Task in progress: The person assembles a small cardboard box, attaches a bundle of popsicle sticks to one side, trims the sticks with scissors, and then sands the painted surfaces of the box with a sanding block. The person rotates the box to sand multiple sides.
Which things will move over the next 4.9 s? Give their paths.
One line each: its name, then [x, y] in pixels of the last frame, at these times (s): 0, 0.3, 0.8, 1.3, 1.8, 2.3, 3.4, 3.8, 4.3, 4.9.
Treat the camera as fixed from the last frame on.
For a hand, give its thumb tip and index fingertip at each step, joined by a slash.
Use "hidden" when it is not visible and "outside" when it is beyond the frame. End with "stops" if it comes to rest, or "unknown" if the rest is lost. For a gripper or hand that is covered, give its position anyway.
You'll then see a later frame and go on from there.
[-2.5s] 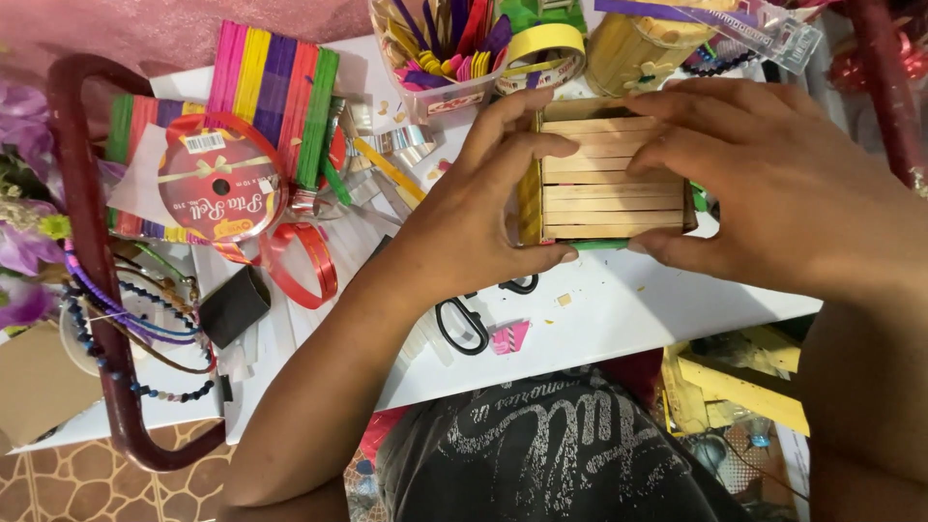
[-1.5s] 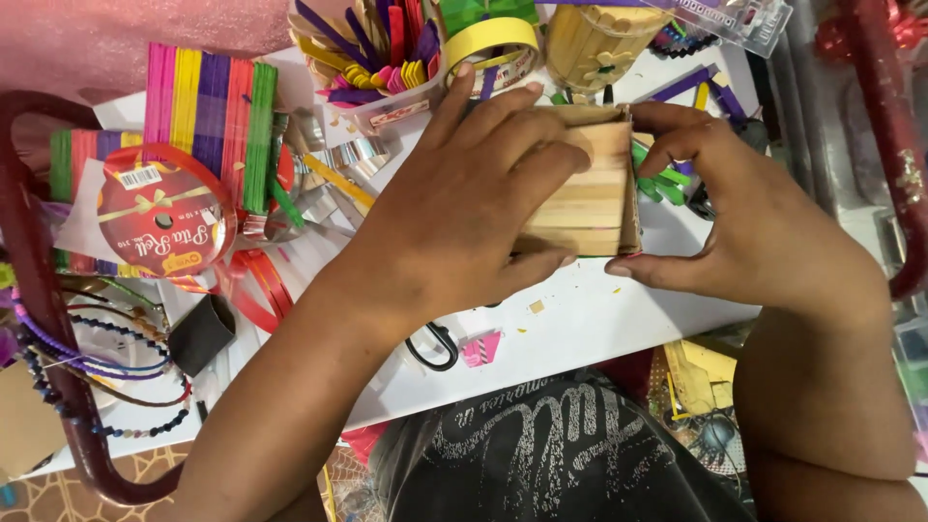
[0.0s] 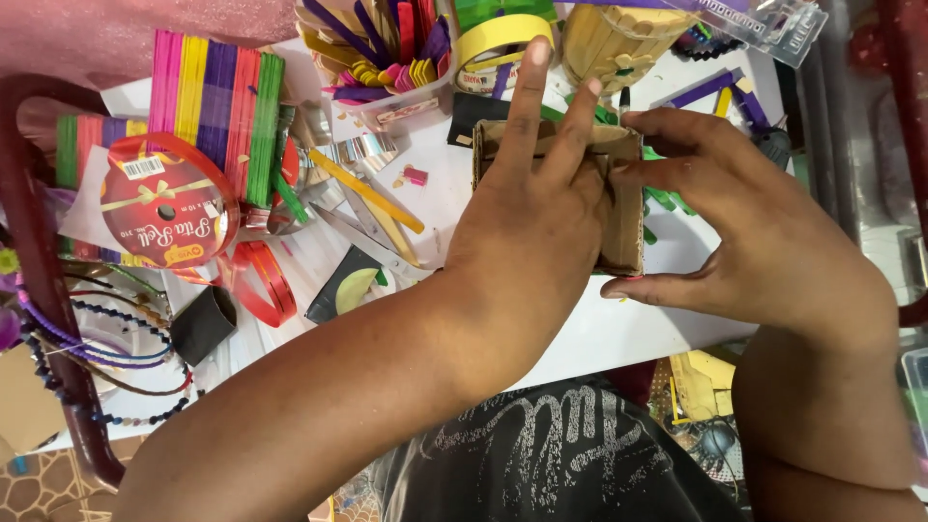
cardboard box covered with colored popsicle sticks: [568, 197] [592, 200] [583, 265] [568, 251] [476, 313] [462, 269] [461, 254] [442, 248] [445, 256] [436, 251]
panel of plain wooden popsicle sticks: [592, 196] [586, 206] [558, 244] [557, 230] [457, 286] hidden hidden hidden hidden [421, 248]
left hand: [562, 257]/[599, 182] [550, 338]/[589, 199] [519, 334]/[475, 143] [460, 349]/[433, 147] [373, 243]/[490, 213] [335, 237]/[459, 211] [335, 189]/[433, 180] [349, 185]/[451, 178] [359, 193]/[441, 186] [346, 241]/[299, 175]
right hand: [619, 297]/[618, 174] [635, 299]/[642, 180] [667, 380]/[692, 225] [669, 160]/[662, 120] [533, 233]/[502, 202] [497, 333]/[494, 312] [448, 358]/[443, 306] [446, 361]/[417, 293] [436, 371]/[411, 293] [513, 316]/[504, 253]

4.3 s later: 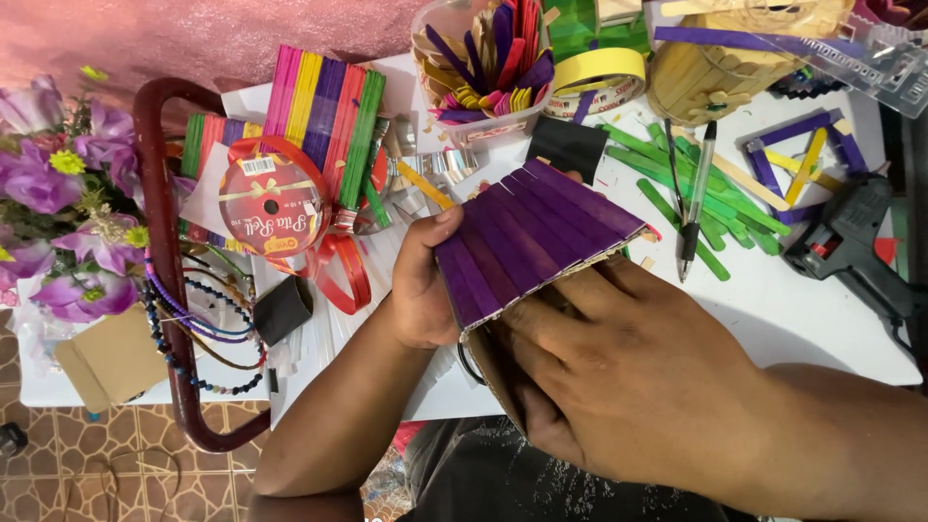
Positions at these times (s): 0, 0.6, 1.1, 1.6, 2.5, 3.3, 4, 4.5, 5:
cardboard box covered with colored popsicle sticks: [536, 278] [517, 269] [509, 261] [520, 270] [534, 287] [652, 251] [640, 317] [621, 226] [617, 213]
panel of plain wooden popsicle sticks: hidden [502, 265] [494, 293] hidden hidden hidden hidden hidden hidden
left hand: [451, 208]/[527, 208] [434, 251]/[396, 186] [375, 186]/[507, 174] [388, 193]/[534, 170] [469, 337]/[466, 235] [596, 332]/[614, 325] [548, 395]/[560, 259] [550, 333]/[515, 206] [538, 326]/[519, 198]
right hand: [519, 387]/[499, 310] [601, 343]/[597, 281] [571, 376]/[540, 334] [532, 366]/[520, 330] [722, 349]/[621, 262] [742, 279]/[673, 227] [658, 349]/[636, 322] [607, 343]/[563, 300] [615, 289]/[582, 267]

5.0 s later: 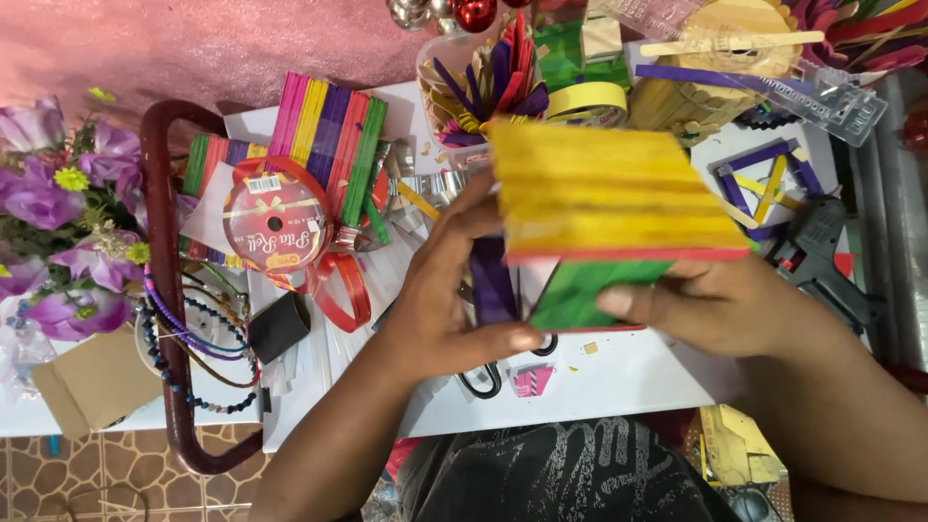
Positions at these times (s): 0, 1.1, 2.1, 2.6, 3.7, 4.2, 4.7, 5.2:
cardboard box covered with colored popsicle sticks: [606, 229] [653, 284] [647, 262] [633, 250] [606, 229] [610, 233] [583, 265] [580, 265]
left hand: [537, 334]/[518, 216] [533, 347]/[542, 310] [566, 335]/[547, 318] [534, 304]/[501, 205] [523, 300]/[524, 225] [531, 311]/[537, 245] [506, 262]/[519, 208] [472, 255]/[512, 222]
right hand: [606, 300]/[574, 280] [664, 340]/[636, 331] [637, 301]/[562, 236] [637, 223]/[593, 191] [610, 256]/[547, 195] [601, 305]/[562, 263] [584, 306]/[540, 282] [567, 310]/[564, 321]

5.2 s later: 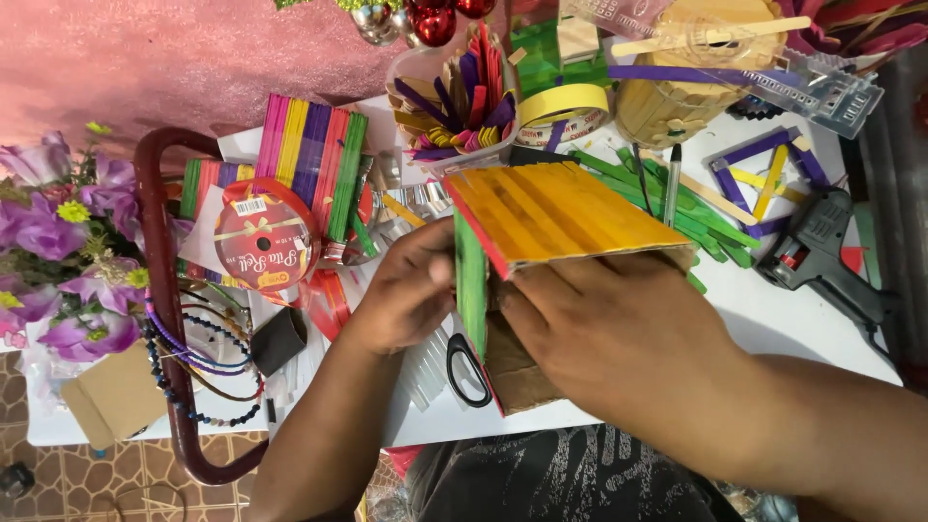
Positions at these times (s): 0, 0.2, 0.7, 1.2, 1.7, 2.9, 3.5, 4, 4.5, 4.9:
cardboard box covered with colored popsicle sticks: [558, 273] [559, 271] [526, 245] [502, 263] [507, 269] [495, 264] [471, 287] [515, 308] [657, 320] [613, 335]
panel of plain wooden popsicle sticks: hidden hidden [505, 239] hidden hidden hidden [485, 293] hidden hidden hidden
left hand: [446, 267]/[493, 229] [451, 242]/[479, 199] [425, 248]/[459, 191] [410, 311]/[461, 229] [402, 306]/[461, 237] [343, 284]/[407, 210] [391, 316]/[459, 219] [755, 389]/[756, 162] [382, 518]/[505, 322] [427, 434]/[517, 280]
right hand: [547, 319]/[543, 330] [535, 315]/[526, 319] [523, 346]/[499, 280] [494, 359]/[500, 316] [531, 324]/[532, 340] [588, 290]/[584, 145] [587, 247]/[562, 181] unknown

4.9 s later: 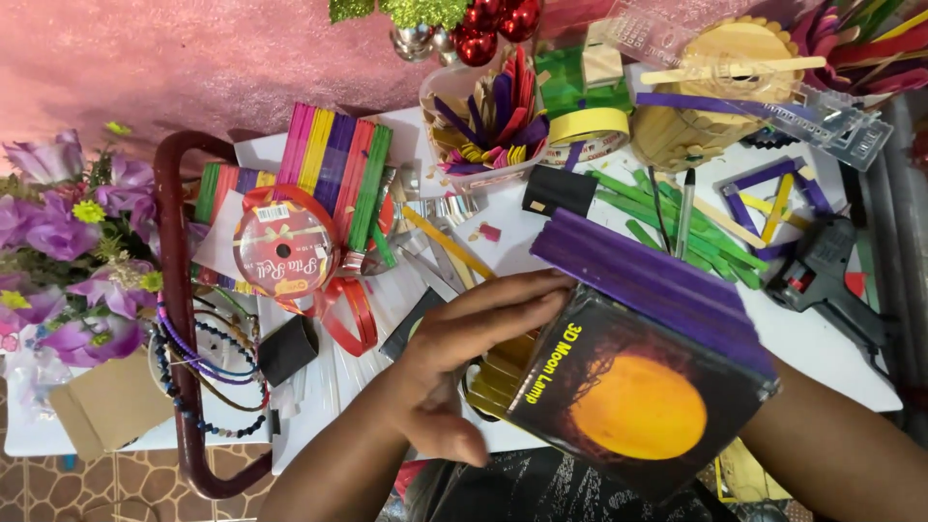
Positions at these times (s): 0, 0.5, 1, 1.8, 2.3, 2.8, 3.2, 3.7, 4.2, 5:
cardboard box covered with colored popsicle sticks: [638, 355] [634, 362] [602, 319] [577, 370] [603, 369] [633, 309] [560, 281] [584, 301] [642, 223] [583, 238]
panel of plain wooden popsicle sticks: hidden hidden hidden [561, 330] [577, 346] [591, 267] [516, 263] [538, 280] [612, 245] [596, 234]
left hand: [477, 454]/[556, 300] [524, 385]/[548, 295] [517, 364]/[532, 262] [521, 416]/[383, 254] [503, 433]/[467, 281] [471, 368]/[457, 265] [410, 297]/[397, 202] [421, 326]/[430, 219] [515, 353]/[484, 228] [524, 336]/[460, 264]
right hand: [279, 208]/[283, 193] [432, 238]/[429, 223] [599, 389]/[586, 356] [700, 404]/[701, 178] [680, 390]/[735, 265] [688, 414]/[815, 222] [644, 349]/[667, 281] [669, 358]/[702, 301] [723, 304]/[761, 146] [687, 230]/[673, 182]

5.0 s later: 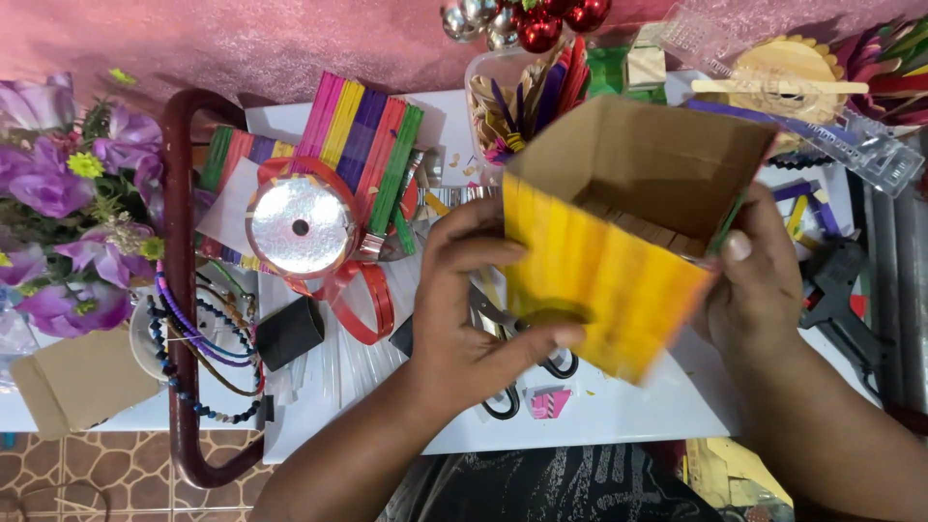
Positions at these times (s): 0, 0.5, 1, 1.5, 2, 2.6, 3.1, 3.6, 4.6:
cardboard box covered with colored popsicle sticks: [631, 235] [407, 214] [364, 196] [404, 204] [591, 256] [603, 276] [636, 301] [657, 259] [656, 251]
folded black sandpaper: [597, 187] [597, 187] [588, 187] [663, 214] [866, 243] [709, 301] [716, 291] [733, 289] [751, 271]
left hand: [570, 330]/[511, 250] [408, 313]/[337, 163] [227, 267]/[266, 221] [367, 291]/[382, 224] [548, 325]/[452, 149] [545, 328]/[504, 182] [569, 274]/[576, 227] [628, 357]/[653, 284] [660, 313]/[666, 304]
right hand: [732, 236]/[713, 189] [877, 240]/[844, 171] [580, 237]/[575, 199] [683, 217]/[689, 198] [849, 285]/[876, 247] [710, 332]/[702, 294] [705, 317]/[709, 295] [701, 314]/[720, 274] [733, 306]/[745, 267]

